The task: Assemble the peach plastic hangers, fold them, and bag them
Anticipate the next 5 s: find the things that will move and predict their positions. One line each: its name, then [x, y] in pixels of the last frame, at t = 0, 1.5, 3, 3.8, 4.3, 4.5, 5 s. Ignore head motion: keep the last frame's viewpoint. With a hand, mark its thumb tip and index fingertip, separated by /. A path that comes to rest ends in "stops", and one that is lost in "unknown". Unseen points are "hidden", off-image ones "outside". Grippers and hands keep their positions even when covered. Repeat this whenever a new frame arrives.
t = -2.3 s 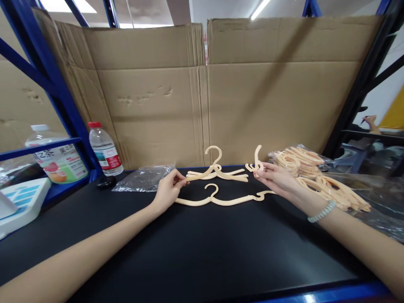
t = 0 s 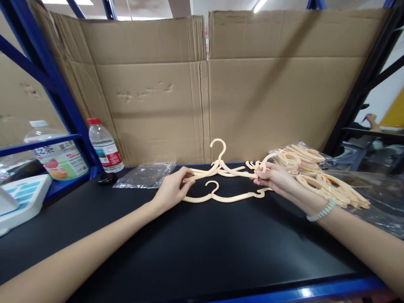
peach plastic hanger body: [218, 166] [211, 193] [218, 193] [218, 189] stops
curved peach hanger end piece: [264, 164] [263, 181] hidden [267, 183] stops
left hand: [193, 181]/[193, 179] [175, 197]/[176, 204] [192, 197]/[192, 202] [190, 196]/[197, 189] [199, 198]/[204, 193] [199, 197]/[202, 195] [196, 193]/[201, 193]
right hand: [253, 175]/[261, 172] [264, 181]/[261, 178] [252, 197]/[248, 193] [261, 163]/[257, 161] [268, 179]/[266, 178] [268, 183]/[269, 182] [266, 183]/[266, 182]

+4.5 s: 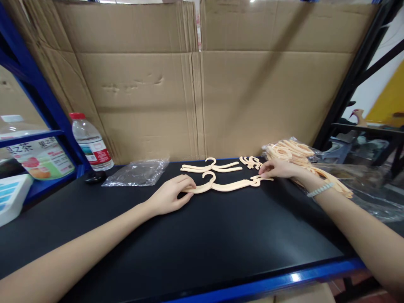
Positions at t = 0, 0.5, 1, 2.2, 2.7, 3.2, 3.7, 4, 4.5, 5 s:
peach plastic hanger body: [211, 168] [211, 168] [211, 168] [210, 164] [209, 153] [208, 163] stops
curved peach hanger end piece: hidden hidden hidden hidden hidden [251, 163] [251, 163] [251, 163] [254, 158] [248, 150]
left hand: [192, 193]/[196, 192] [189, 190]/[194, 189] [185, 185]/[190, 184] [180, 183]/[187, 182] [182, 175]/[182, 160] [184, 178]/[185, 180] stops
right hand: [260, 178]/[261, 177] [258, 177]/[259, 176] [259, 163]/[259, 166] [240, 167]/[240, 167] [240, 165]/[246, 166] [252, 153]/[251, 156] [255, 166]/[247, 164] [251, 162]/[247, 163] [256, 150]/[252, 150] [244, 164]/[245, 162]

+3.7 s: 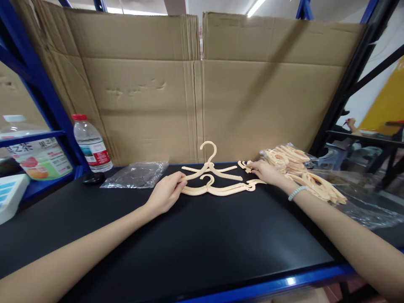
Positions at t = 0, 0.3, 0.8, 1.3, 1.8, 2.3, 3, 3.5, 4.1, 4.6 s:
peach plastic hanger body: [209, 167] [208, 166] [207, 166] [207, 166] [207, 166] [209, 167] [207, 165] [203, 167] [204, 186] [208, 187]
curved peach hanger end piece: [249, 167] [249, 167] [252, 163] [246, 156] [248, 168] [248, 170] [250, 164] [250, 160] [252, 176] [255, 182]
left hand: [186, 181]/[186, 184] [185, 181]/[186, 184] [185, 181]/[185, 184] [185, 181]/[185, 184] [185, 181]/[184, 184] [184, 181]/[185, 184] [187, 183]/[188, 181] [184, 183]/[179, 186] [172, 192]/[173, 197] [178, 197]/[176, 204]
right hand: [253, 170]/[245, 169] [250, 167]/[246, 168] [254, 156]/[251, 155] [243, 168]/[243, 167] [243, 174]/[246, 173] [243, 178]/[249, 175] [243, 176]/[246, 172] [243, 168]/[244, 169] [252, 175]/[249, 174] [256, 187]/[255, 186]

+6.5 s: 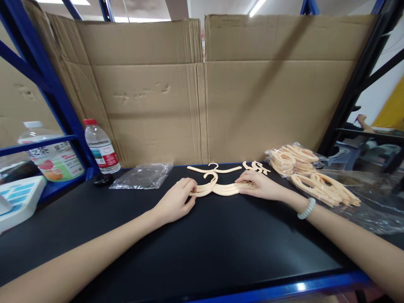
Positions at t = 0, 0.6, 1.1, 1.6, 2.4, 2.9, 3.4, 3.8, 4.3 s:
peach plastic hanger body: [214, 169] [214, 169] [214, 169] [214, 169] [212, 157] [209, 177] [212, 181] [212, 181] [204, 174]
curved peach hanger end piece: [256, 167] [256, 167] [256, 167] [256, 167] [256, 167] [256, 167] [255, 166] [254, 166] [245, 158]
left hand: [192, 196]/[196, 195] [201, 205]/[206, 210] [203, 211]/[206, 217] [202, 212]/[206, 218] [186, 178]/[186, 163] [195, 192]/[200, 191] [197, 193]/[203, 192] [197, 193]/[203, 192] [192, 188]/[197, 187]
right hand: [239, 191]/[236, 184] [248, 168]/[245, 168] [258, 160]/[255, 161] [239, 169]/[233, 166] [244, 165]/[244, 166] [253, 160]/[251, 160] [255, 172]/[249, 170] [253, 168]/[249, 169] [257, 154]/[255, 155]

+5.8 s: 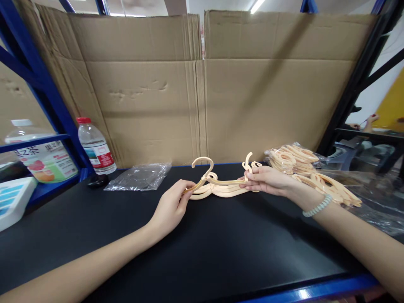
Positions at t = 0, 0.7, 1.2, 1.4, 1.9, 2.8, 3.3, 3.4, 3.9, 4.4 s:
peach plastic hanger body: [206, 178] [208, 180] [208, 180] [207, 179] [206, 178] [205, 177] [204, 176] [204, 175] [200, 170] [194, 166]
left hand: [192, 190]/[197, 189] [191, 191]/[197, 190] [192, 191]/[197, 191] [191, 191]/[197, 190] [191, 191]/[196, 191] [191, 190]/[197, 190] [191, 191]/[197, 191] [190, 190]/[197, 190] [192, 189]/[195, 186] [186, 185]/[188, 182]
right hand: [243, 176]/[245, 178] [243, 179]/[245, 180] [242, 179]/[247, 180] [241, 179]/[247, 180] [241, 178]/[247, 179] [240, 178]/[246, 177] [239, 176]/[246, 176] [239, 176]/[246, 175] [245, 168]/[243, 168] [257, 160]/[255, 160]

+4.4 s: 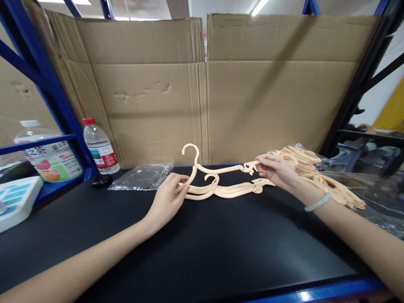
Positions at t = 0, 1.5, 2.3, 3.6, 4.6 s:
peach plastic hanger with end piece: [215, 194] [215, 194] [215, 193] [216, 186] [215, 186]
peach plastic hanger body: [196, 167] [216, 197] [215, 196] [217, 188] [215, 189]
curved peach hanger end piece: [252, 166] [264, 189] [268, 188] [268, 185] [265, 186]
left hand: [188, 185]/[191, 182] [193, 199]/[197, 202] [220, 236]/[219, 211] [216, 227]/[218, 206] [215, 227]/[216, 206]
right hand: [258, 160]/[257, 161] [271, 188]/[269, 188] [233, 212]/[228, 186] [231, 197]/[228, 179] [249, 169]/[240, 169]

